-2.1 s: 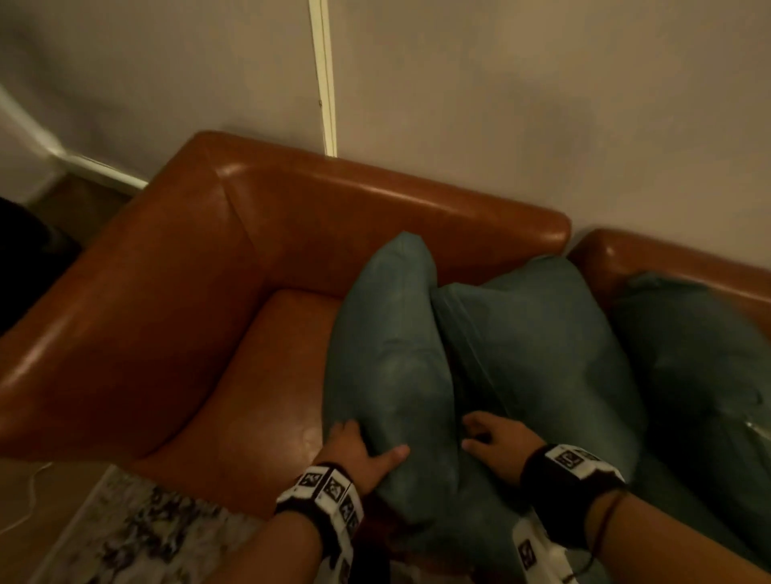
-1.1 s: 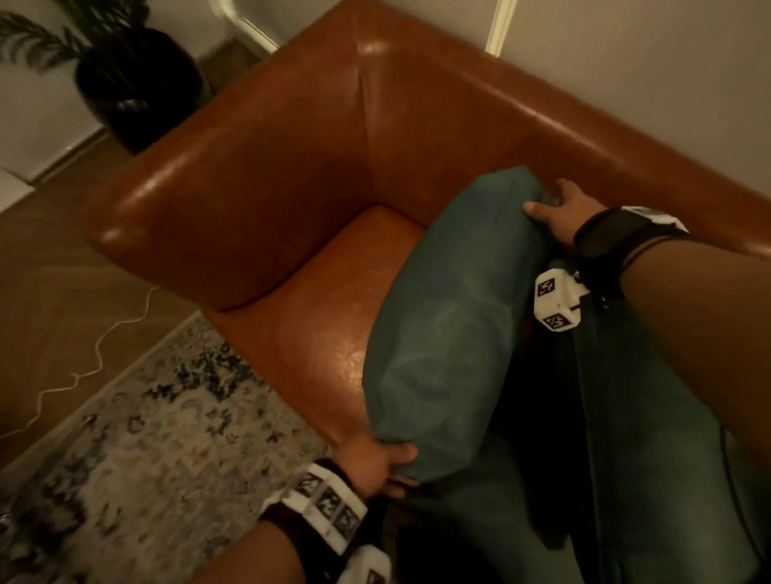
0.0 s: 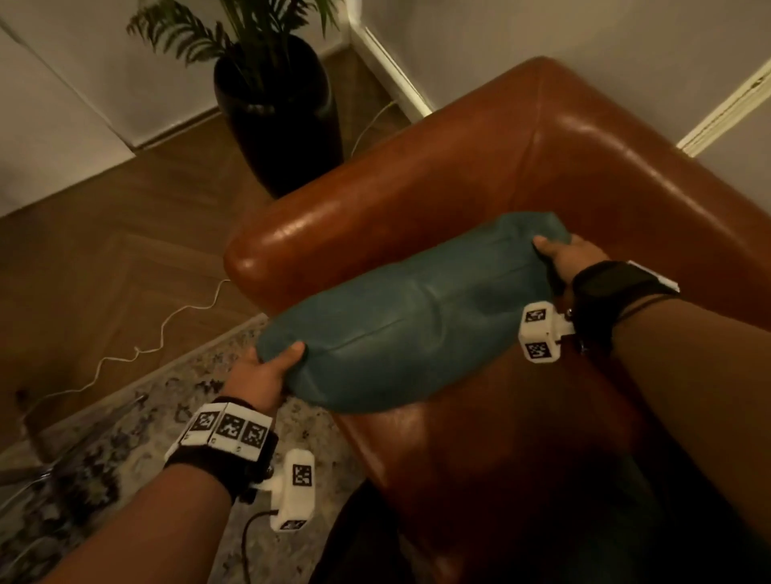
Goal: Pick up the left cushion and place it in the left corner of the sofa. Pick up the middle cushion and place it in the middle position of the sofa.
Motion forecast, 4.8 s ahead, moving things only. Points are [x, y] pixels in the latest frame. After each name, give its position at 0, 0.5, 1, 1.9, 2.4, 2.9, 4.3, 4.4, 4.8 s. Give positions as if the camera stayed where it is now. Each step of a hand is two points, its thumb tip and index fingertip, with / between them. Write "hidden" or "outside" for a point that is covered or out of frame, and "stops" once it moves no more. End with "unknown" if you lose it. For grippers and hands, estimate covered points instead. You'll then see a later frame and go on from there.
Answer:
teal cushion: [416, 315] [393, 290] [403, 287] [750, 337] stops
teal cushion: outside outside outside outside outside outside [656, 349] [656, 346] [665, 355]
left hand: [301, 340]/[294, 340] [287, 327]/[284, 332] [340, 355]/[307, 300] [611, 438]/[591, 358] outside/[759, 579] outside [582, 226]/[564, 218] [591, 222]/[571, 214] [620, 224]/[602, 196]
right hand: [524, 229]/[542, 241] [524, 208]/[530, 217] [508, 199]/[509, 205] [680, 449]/[671, 432] outside outside outside outside outside

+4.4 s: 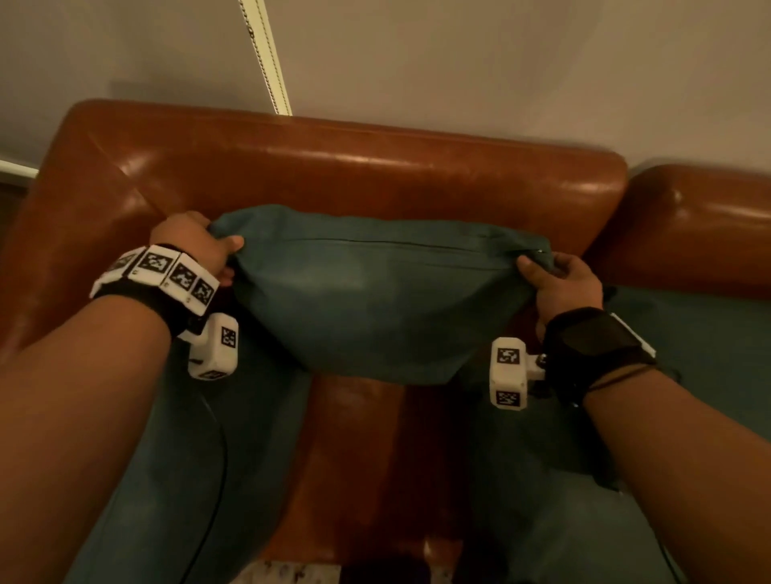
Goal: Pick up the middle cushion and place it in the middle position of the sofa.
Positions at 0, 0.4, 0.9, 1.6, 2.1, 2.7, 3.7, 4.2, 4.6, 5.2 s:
teal cushion: [379, 293] [388, 296] [386, 296] [397, 307] stops
teal cushion: [699, 355] [699, 355] [699, 355] [699, 355] [699, 355] [624, 359] [619, 317] [590, 307] [606, 307] [628, 306]
left hand: [244, 242]/[227, 245] [256, 236]/[225, 219] [356, 333]/[351, 231] [403, 331]/[380, 263] [702, 503]/[652, 447] [661, 468]/[590, 452] [631, 311]/[599, 310] [568, 274]/[535, 276] [551, 273]/[536, 288] [628, 334]/[619, 252]
right hand: [514, 257]/[534, 256] [530, 262]/[546, 258] [427, 340]/[431, 242] [505, 361]/[519, 293] outside outside outside outside outside [744, 342]/[761, 259]

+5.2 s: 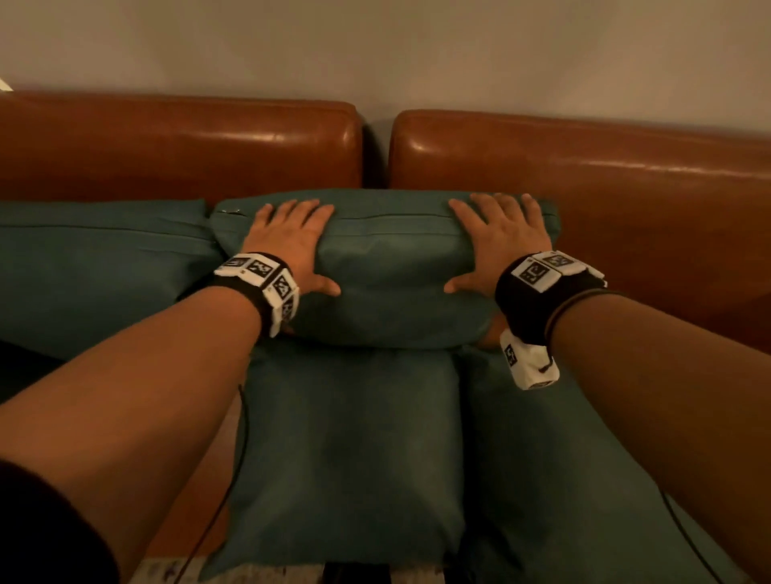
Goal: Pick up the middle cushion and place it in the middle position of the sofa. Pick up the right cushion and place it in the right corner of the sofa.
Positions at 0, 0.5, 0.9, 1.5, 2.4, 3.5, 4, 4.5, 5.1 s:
teal cushion: [560, 476] [560, 476] [560, 476] [587, 460] [744, 421] [705, 305] [684, 302] [677, 301] [696, 310]
left hand: [341, 290]/[328, 204] [339, 272]/[321, 207] [490, 450]/[474, 395] [542, 486]/[481, 462] [609, 424]/[569, 388] [590, 263]/[557, 246] [581, 263]/[516, 256] [606, 317]/[613, 221] [527, 403]/[502, 354]
right hand: [445, 287]/[455, 197] [487, 283]/[508, 214] [588, 460]/[615, 404] [699, 511]/[709, 489] outside outside outside [703, 325]/[725, 233] [627, 395]/[616, 349]

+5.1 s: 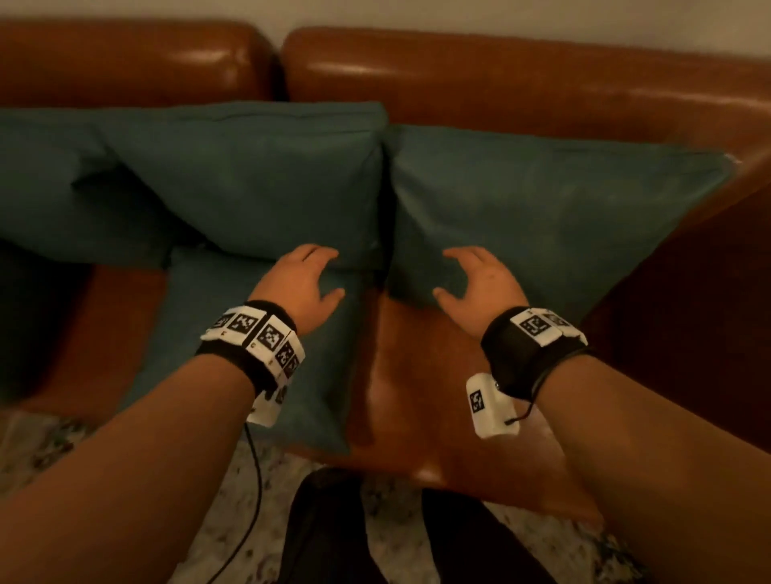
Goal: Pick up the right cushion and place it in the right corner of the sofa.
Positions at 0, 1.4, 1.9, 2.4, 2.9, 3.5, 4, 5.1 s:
teal cushion: [247, 349] [268, 423] outside [751, 501] [690, 416] [709, 405] [704, 409] [715, 437]
left hand: [343, 288]/[334, 247] [114, 402]/[101, 369] [552, 431]/[559, 398] outside [719, 382]/[649, 299] [736, 485]/[626, 366] [724, 483]/[632, 403] [756, 554]/[639, 426]
right hand: [436, 289]/[443, 251] [391, 430]/[418, 402] outside outside [765, 536]/[759, 542] outside outside outside

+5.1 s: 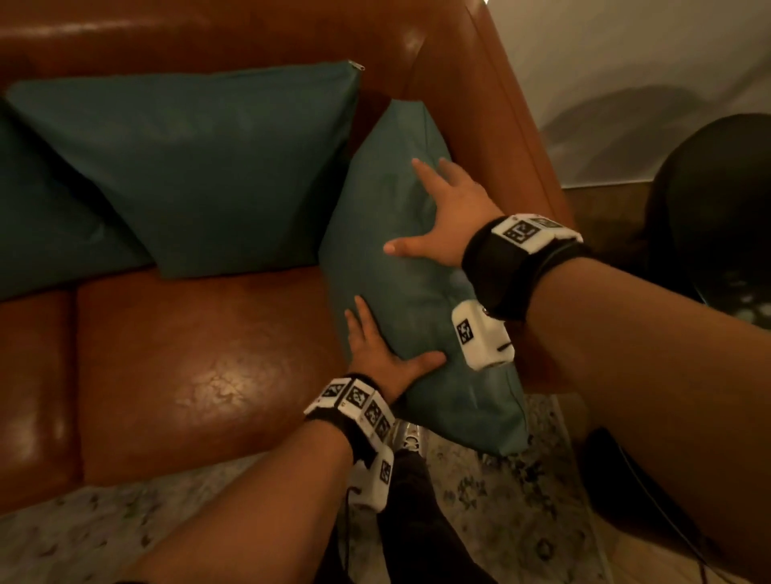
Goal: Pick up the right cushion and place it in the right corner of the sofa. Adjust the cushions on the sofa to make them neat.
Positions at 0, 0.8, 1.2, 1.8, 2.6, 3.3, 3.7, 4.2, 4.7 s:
teal cushion: [205, 169] [205, 169] [205, 169] [205, 169] [259, 178] [291, 170] [291, 170] [291, 170] hidden
teal cushion: [416, 283] [421, 283] [421, 295] [417, 313] [417, 313] [417, 313] hidden hidden hidden
left hand: [440, 355]/[357, 297] [392, 263]/[344, 251] [430, 252]/[443, 169] [323, 186]/[337, 94] [161, 159]/[148, 78] outside outside outside outside
right hand: [386, 251]/[419, 159] [389, 270]/[416, 197] [391, 284]/[462, 207] [353, 199]/[411, 145] [267, 157]/[256, 81] [100, 224]/[84, 151] outside outside outside

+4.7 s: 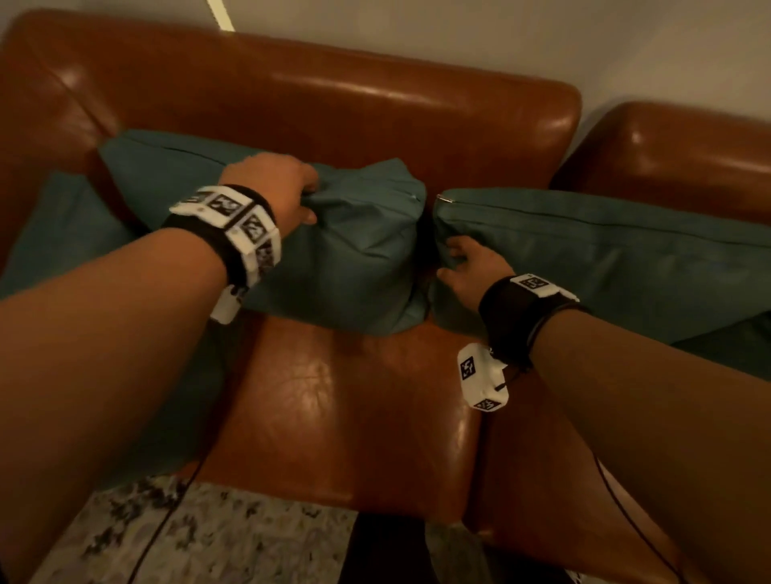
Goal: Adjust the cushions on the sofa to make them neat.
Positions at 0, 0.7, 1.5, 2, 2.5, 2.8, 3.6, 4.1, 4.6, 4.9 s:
teal cushion: [96, 277] [96, 277] [96, 277] [96, 277] [96, 277] [96, 277] [96, 277] [3, 303] [51, 305] [64, 325]
teal cushion: [289, 235] [292, 218] [311, 240] [314, 215] [315, 205] [308, 219] [300, 211] stops
left hand: [315, 216]/[309, 195] [218, 189]/[207, 159] [308, 239]/[289, 189] [295, 225]/[216, 166] [300, 222]/[211, 161] [282, 266]/[194, 229] [127, 289]/[42, 253] outside [138, 280]/[54, 232] [282, 263]/[216, 242]
right hand: [438, 271]/[448, 242] [425, 280]/[427, 294] [423, 282]/[426, 308] [386, 219]/[364, 226] [359, 235]/[347, 237] [376, 252]/[359, 260] [253, 264]/[263, 246] [263, 264]/[266, 244] [264, 264]/[266, 243] [329, 293]/[330, 294]

